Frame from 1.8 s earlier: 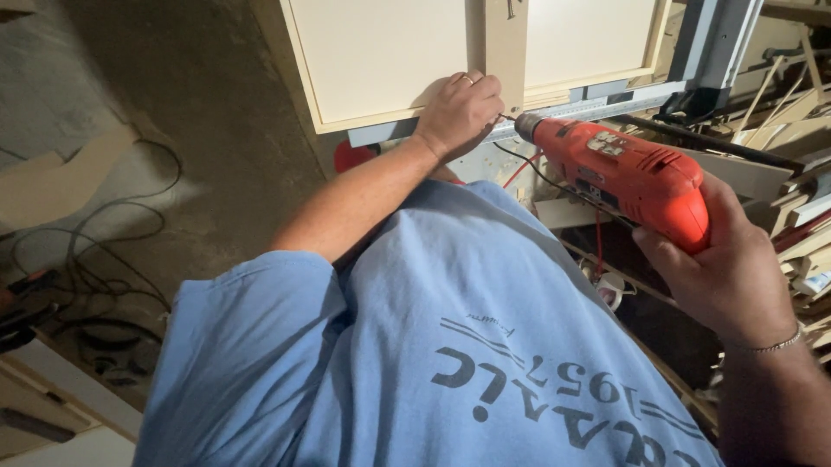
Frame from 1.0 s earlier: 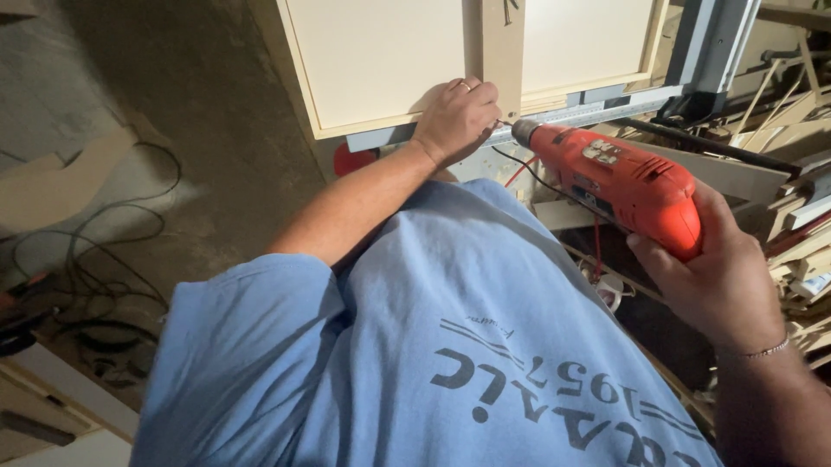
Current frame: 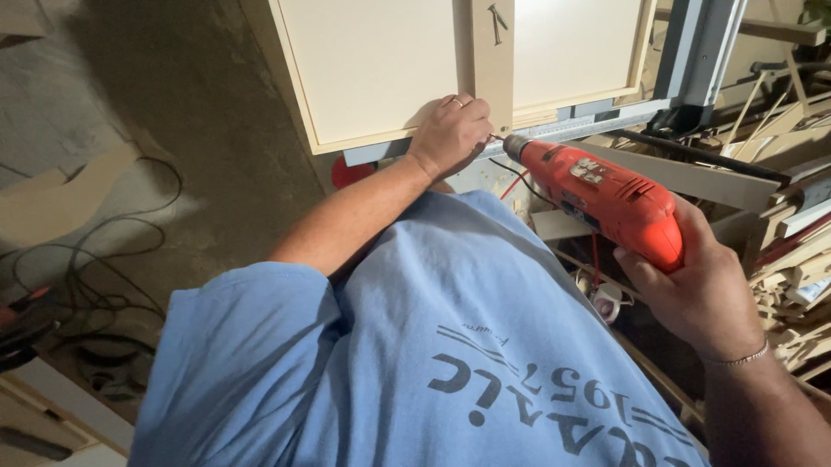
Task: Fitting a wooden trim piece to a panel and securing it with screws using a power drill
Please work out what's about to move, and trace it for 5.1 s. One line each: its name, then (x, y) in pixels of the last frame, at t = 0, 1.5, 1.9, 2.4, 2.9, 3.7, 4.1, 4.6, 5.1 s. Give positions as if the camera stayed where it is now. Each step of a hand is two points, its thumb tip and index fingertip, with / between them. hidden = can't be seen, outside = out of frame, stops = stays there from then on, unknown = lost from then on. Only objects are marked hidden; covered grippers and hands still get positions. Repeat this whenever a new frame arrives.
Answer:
orange power drill: (597, 192) (597, 193) (597, 191) (591, 195) (586, 197) (590, 197) (582, 200) (581, 196) (582, 190)
left hand: (486, 126)/(481, 135) (488, 127)/(482, 134) (472, 116)/(496, 105) (470, 144)/(492, 107) (498, 81)/(501, 94) (532, 95)/(551, 7) stops
right hand: (629, 258)/(659, 201) (627, 259)/(657, 202) (630, 256)/(658, 198) (623, 260)/(646, 196) (622, 264)/(634, 196) (623, 262)/(635, 195) (619, 262)/(626, 189) (616, 262)/(623, 184) (613, 245)/(623, 179)

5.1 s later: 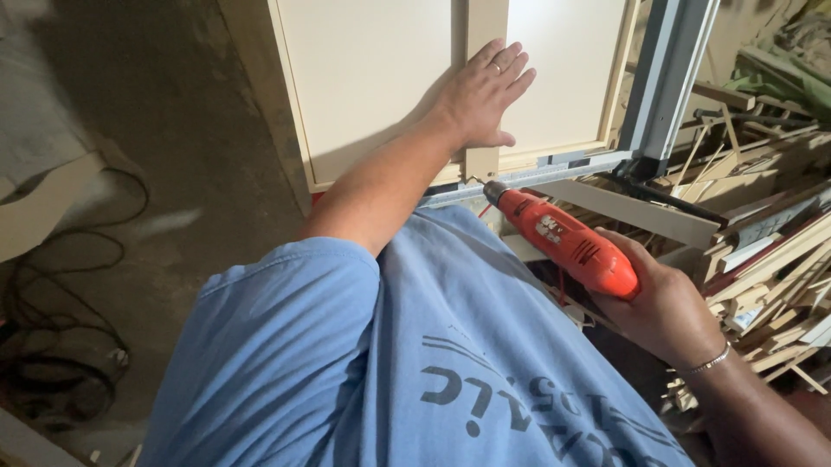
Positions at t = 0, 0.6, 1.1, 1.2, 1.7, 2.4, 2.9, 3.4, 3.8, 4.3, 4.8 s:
orange power drill: (562, 240) (555, 236) (547, 237) (543, 239) (591, 276) (566, 313) (551, 254) (546, 240) (547, 237) (548, 224) (549, 224)
left hand: (514, 146)/(535, 71) (514, 144)/(535, 70) (513, 145)/(535, 69) (512, 145)/(536, 69) (511, 149)/(534, 75) (570, 354)/(595, 299) (540, 288)/(558, 222) (458, 173)/(476, 142) (453, 164)/(477, 142) (462, 168)/(476, 141) (451, 153)/(475, 143)
right hand: (589, 293)/(598, 233) (585, 291)/(592, 229) (578, 292)/(586, 227) (577, 296)/(582, 225) (608, 341)/(632, 285) (576, 333)/(570, 328) (553, 302)/(566, 282) (564, 302)/(573, 289) (566, 297)/(575, 277) (581, 281)/(588, 235) (578, 281)/(591, 245)

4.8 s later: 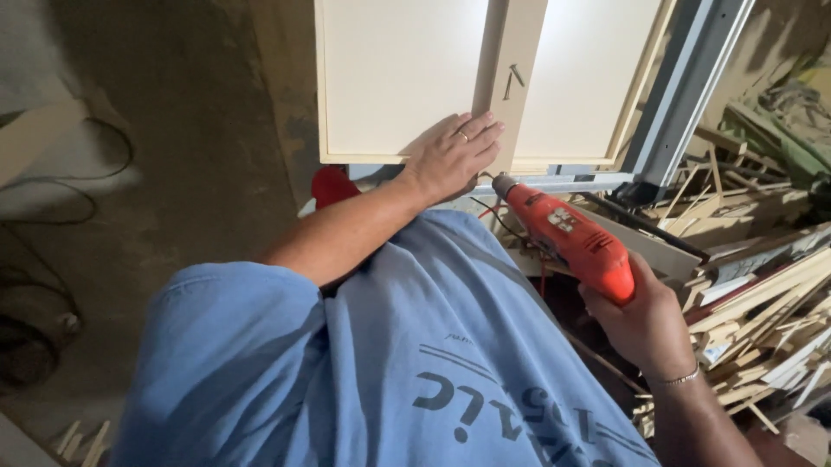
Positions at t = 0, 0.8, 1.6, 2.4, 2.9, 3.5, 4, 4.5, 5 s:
orange power drill: (566, 233) (575, 234) (593, 244) (587, 238) (589, 234) (585, 236) (589, 233) (590, 235) (630, 262)
left hand: (471, 153)/(496, 147) (472, 152)/(497, 145) (486, 185)/(505, 145) (481, 185)/(505, 146) (480, 162)/(505, 147) (485, 175)/(505, 145) (484, 176)/(506, 144) (484, 175)/(508, 144) (487, 187)/(499, 141)
right hand: (590, 293)/(605, 260) (591, 292)/(609, 256) (605, 303)/(623, 272) (597, 298)/(625, 263) (605, 291)/(630, 257) (597, 294)/(628, 259) (603, 291)/(634, 255) (604, 294)/(629, 258) (637, 333)/(668, 298)

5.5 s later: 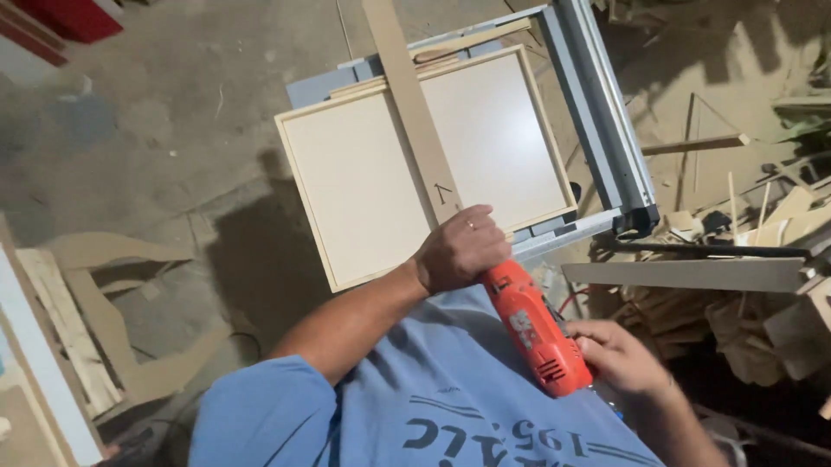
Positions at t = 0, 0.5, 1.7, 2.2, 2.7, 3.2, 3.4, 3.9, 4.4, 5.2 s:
orange power drill: (527, 322) (574, 294) (637, 248) (630, 248) (603, 259) (581, 272) (578, 270) (563, 278) (508, 298) (373, 286)
long dark screw: (440, 196) (440, 196) (440, 196) (440, 196) hidden hidden hidden (388, 189) (338, 333) (143, 238)
left hand: (506, 248)/(504, 256) (563, 229)/(555, 225) (439, 268)/(433, 254) (449, 273)/(442, 249) (438, 190)/(438, 188) (427, 180)/(432, 184) (433, 185)/(433, 182) (392, 191)/(399, 180) (344, 336)/(345, 321) (145, 235)/(148, 224)
right hand: (577, 343)/(552, 344) (613, 311)/(600, 308) (652, 248)/(622, 235) (644, 251)/(616, 236) (619, 261)/(599, 243) (593, 272)/(574, 266) (588, 272)/(572, 263) (573, 279)/(554, 271) (505, 311)/(517, 276) (344, 278)/(390, 271)

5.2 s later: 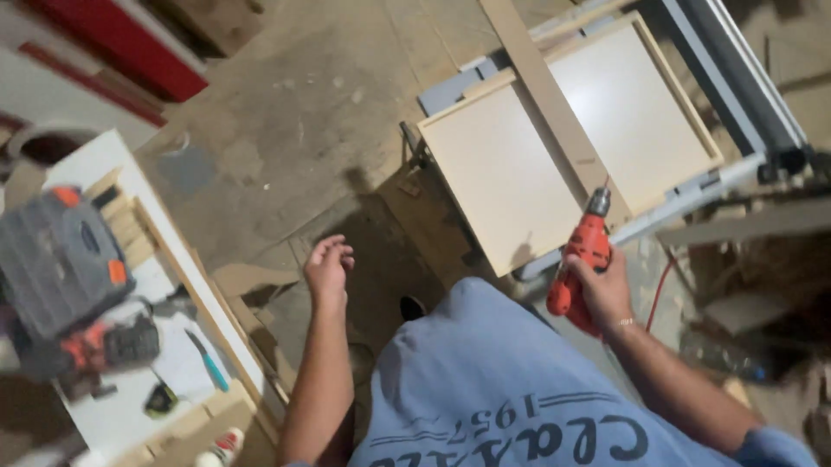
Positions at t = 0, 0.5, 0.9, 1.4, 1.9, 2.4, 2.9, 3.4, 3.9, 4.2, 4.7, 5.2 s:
orange power drill: (582, 257) (569, 207) (567, 214) (399, 219) (362, 50) (366, 16) outside (411, 1) outside outside outside outside
long dark screw: (340, 252) (327, 173) (293, 84) outside outside outside outside (493, 5) outside (536, 13) (529, 20) (564, 1)
left hand: (340, 250)/(340, 239) (333, 178)/(332, 168) (297, 83)/(298, 84) outside outside outside outside outside outside (544, 6)/(535, 15) (535, 14)/(531, 18) outside
right hand: (558, 253)/(588, 242) (551, 199)/(584, 200) (558, 202)/(586, 219) (411, 212)/(411, 222) (353, 29)/(378, 48) outside/(389, 37) outside outside outside outside outside outside

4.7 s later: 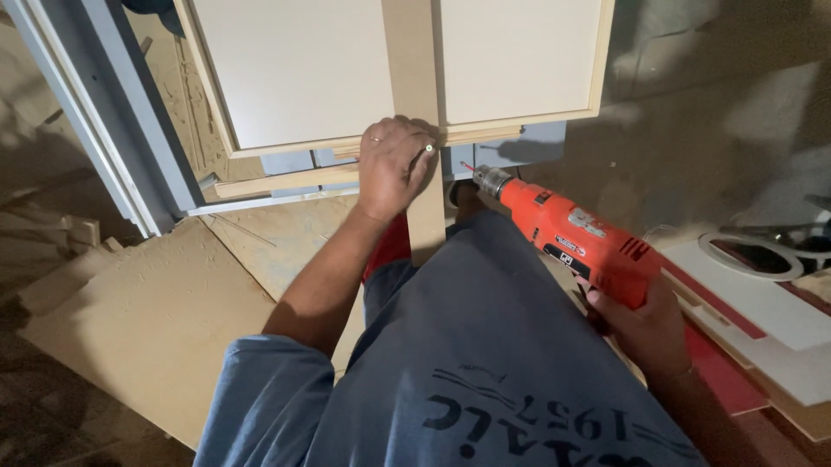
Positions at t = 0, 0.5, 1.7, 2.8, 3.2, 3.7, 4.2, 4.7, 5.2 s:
orange power drill: (574, 236) (592, 221) (608, 206) (607, 208) (608, 208) (607, 208) (612, 207) (655, 213) (618, 219)
long dark screw: (428, 148) (362, 159) (332, 164) (333, 167) (333, 167) (333, 166) (332, 167) (424, 151) (428, 149)
left hand: (430, 147)/(432, 146) (365, 159)/(367, 154) (336, 169)/(333, 165) (337, 173)/(335, 168) (337, 173)/(335, 169) (337, 172)/(335, 167) (336, 172)/(333, 169) (421, 152)/(426, 148) (424, 149)/(432, 142)
right hand: (588, 292)/(594, 278) (603, 278)/(619, 264) (606, 255)/(624, 240) (610, 256)/(623, 236) (609, 256)/(620, 240) (604, 253)/(622, 241) (613, 254)/(624, 243) (656, 274)/(659, 255) (632, 287)/(639, 259)

